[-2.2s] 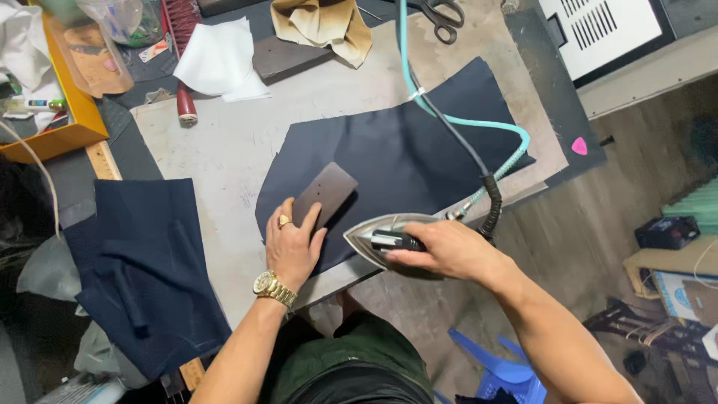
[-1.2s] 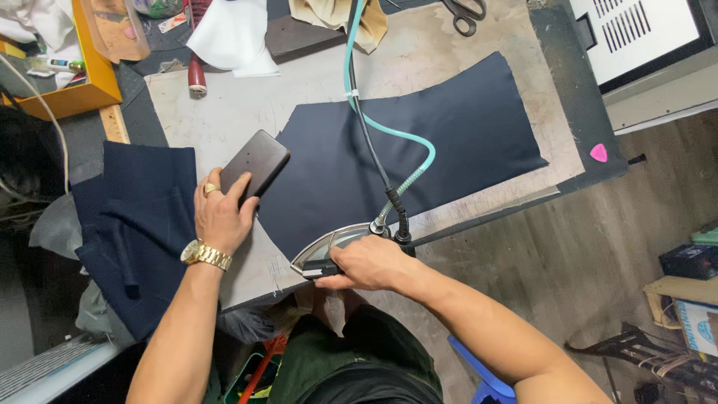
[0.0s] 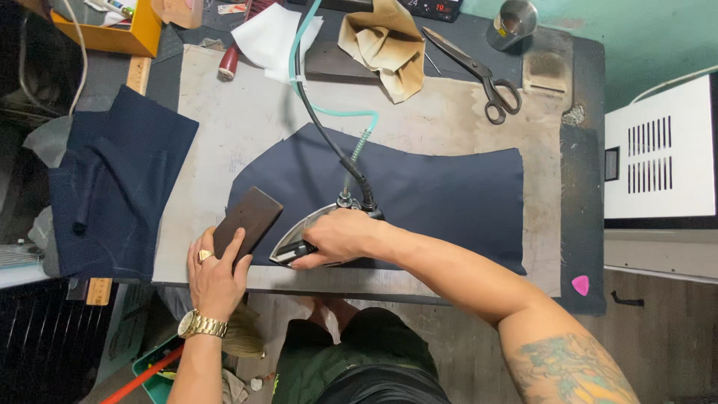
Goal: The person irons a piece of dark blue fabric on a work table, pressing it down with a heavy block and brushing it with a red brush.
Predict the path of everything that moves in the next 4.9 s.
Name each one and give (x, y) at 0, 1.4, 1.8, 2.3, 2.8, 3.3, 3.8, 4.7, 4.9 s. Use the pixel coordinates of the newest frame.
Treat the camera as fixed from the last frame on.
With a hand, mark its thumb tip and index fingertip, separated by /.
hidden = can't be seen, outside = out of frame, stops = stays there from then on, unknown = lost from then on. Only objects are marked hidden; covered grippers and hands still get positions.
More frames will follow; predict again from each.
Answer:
steam iron with black handle: (322, 238) (393, 226) (340, 164) (379, 118) (389, 161) (395, 148) (452, 172) (440, 163) (474, 145)
dark brown pressing block: (247, 224) (220, 201) (253, 203) (374, 187) (267, 132) (330, 191) (308, 129) (391, 227) (407, 195)
left hand: (251, 254)/(241, 231) (243, 230)/(224, 210) (265, 230)/(251, 209) (354, 204)/(364, 185) (281, 164)/(266, 141) (328, 221)/(323, 199) (318, 162)/(311, 138) (377, 246)/(381, 223) (392, 217)/(402, 193)
right hand: (296, 271)/(323, 247) (378, 228)/(394, 218) (310, 165)/(338, 157) (356, 99)/(385, 103) (371, 145)/(389, 150) (377, 124)/(398, 133) (448, 143)/(456, 151) (426, 141)/(448, 146) (464, 123)/(476, 128)

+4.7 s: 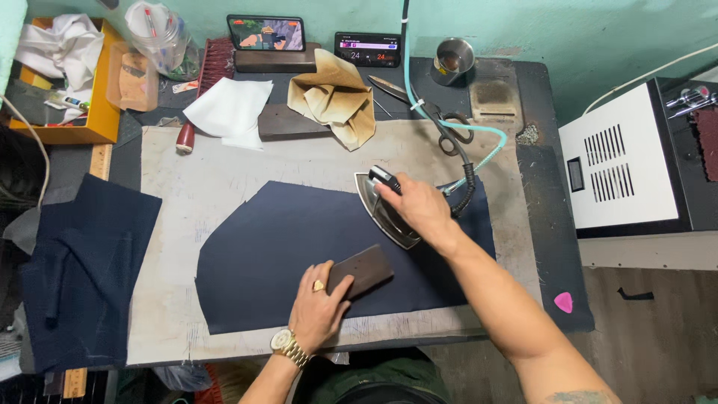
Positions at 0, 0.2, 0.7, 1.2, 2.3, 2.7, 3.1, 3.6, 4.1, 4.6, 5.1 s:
steam iron with black handle: (395, 206) (422, 187) (408, 257) (319, 276) (419, 317) (378, 265) (445, 209) (509, 190) (386, 264) (453, 324) (488, 291)
dark brown pressing block: (358, 274) (371, 238) (227, 206) (239, 280) (346, 352) (296, 274) (408, 271) (354, 184) (312, 269) (392, 290) (437, 356)
left hand: (346, 295)/(347, 272) (359, 262)/(365, 238) (246, 232)/(229, 214) (247, 306)/(235, 284) (338, 373)/(341, 353) (303, 300)/(293, 283) (390, 294)/(392, 271) (354, 221)/(351, 201) (316, 294)/(301, 278) (385, 313)/(380, 294) (420, 382)/(422, 365)
right hand: (377, 188)/(402, 189) (408, 169)/(423, 170) (398, 242)/(407, 236) (293, 298)/(321, 278) (408, 320)/(424, 322) (355, 266)/(383, 258) (433, 193)/(457, 198) (496, 177)/(511, 182) (375, 288)/(392, 265) (451, 362)/(473, 340) (483, 304)/(505, 299)

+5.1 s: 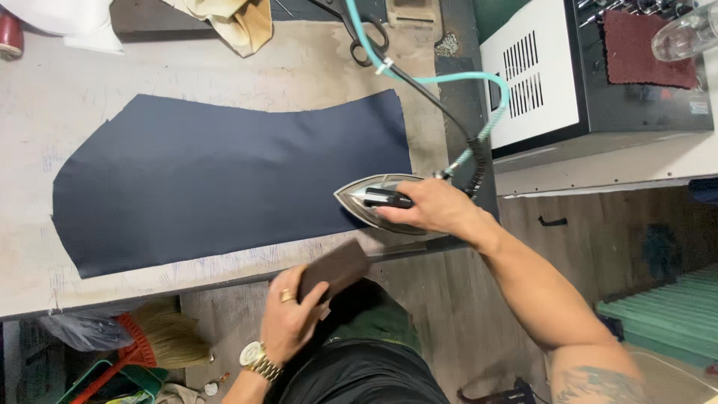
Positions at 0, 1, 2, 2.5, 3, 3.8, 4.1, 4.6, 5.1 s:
steam iron with black handle: (390, 203) (432, 190) (436, 120) (446, 118) (450, 114) stops
dark brown pressing block: (331, 270) (362, 214) (397, 184) (143, 124) (12, 92) stops
red brush: (9, 31) (9, 31) (9, 31) (9, 31) (9, 31) outside outside (8, 112) outside
left hand: (324, 301)/(324, 284) (351, 246)/(353, 225) (380, 215)/(387, 194) (164, 161)/(147, 132) (177, 146)/(179, 128) outside outside (96, 176)/(85, 174) (107, 218)/(103, 230)
right hand: (381, 214)/(405, 209) (423, 174)/(437, 183) (436, 86)/(452, 108) (452, 77)/(466, 86) (230, 166)/(230, 153) (297, 170)/(307, 162) (318, 182)/(326, 174) (366, 204)/(373, 192) (366, 213)/(380, 195)

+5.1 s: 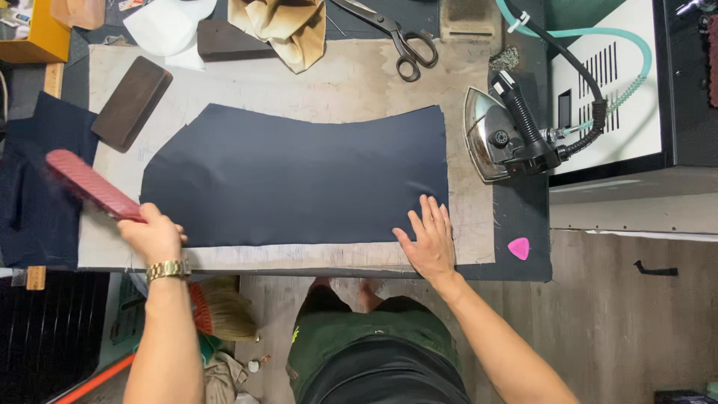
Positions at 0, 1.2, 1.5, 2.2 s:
red brush: (99, 191) (73, 171) stops
left hand: (175, 202)/(171, 212) (201, 176)/(188, 153) (211, 175)/(202, 155) (236, 181)/(236, 194)
right hand: (394, 229)/(412, 213) (274, 186)/(273, 172) (330, 156)/(336, 145) (229, 245)/(258, 199)

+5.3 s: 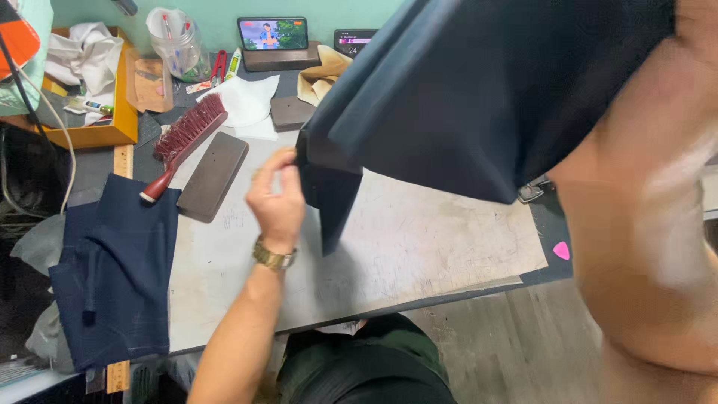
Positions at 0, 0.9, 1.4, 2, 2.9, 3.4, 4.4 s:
dark blue fabric panel: (460, 101) (436, 174) (384, 203) (371, 207) (369, 232) (357, 234) (357, 234)
left hand: (288, 179)/(289, 172) (255, 181)/(244, 183) (292, 203)/(271, 190) (250, 245)/(223, 241) (241, 291)/(231, 296) (262, 264)/(253, 257) (200, 190)/(196, 201)

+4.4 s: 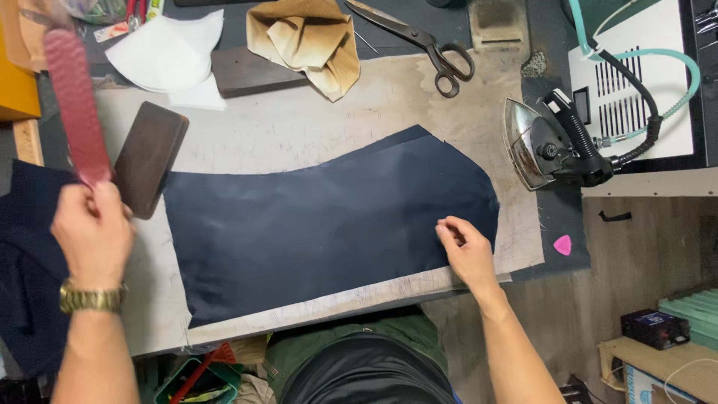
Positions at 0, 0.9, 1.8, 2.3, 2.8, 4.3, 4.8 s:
steam iron with black handle: (546, 144) (546, 144) (418, 231) (348, 250) (432, 205) (582, 170) (524, 144)
red brush: (79, 118) (492, 227) (283, 292) (267, 296) (350, 284) (526, 258) (471, 256)
left hand: (116, 190)/(114, 204) (477, 261)/(476, 274) (318, 318)/(327, 321) (306, 325)/(316, 339) (379, 329)/(386, 340) (488, 276)/(485, 290) (447, 298)/(447, 306)
right hand: (441, 230)/(440, 223) (580, 182)/(599, 167) (417, 231)/(431, 217) (324, 271)/(343, 244) (421, 197)/(446, 189) (603, 134)/(600, 155) (524, 111)/(541, 122)

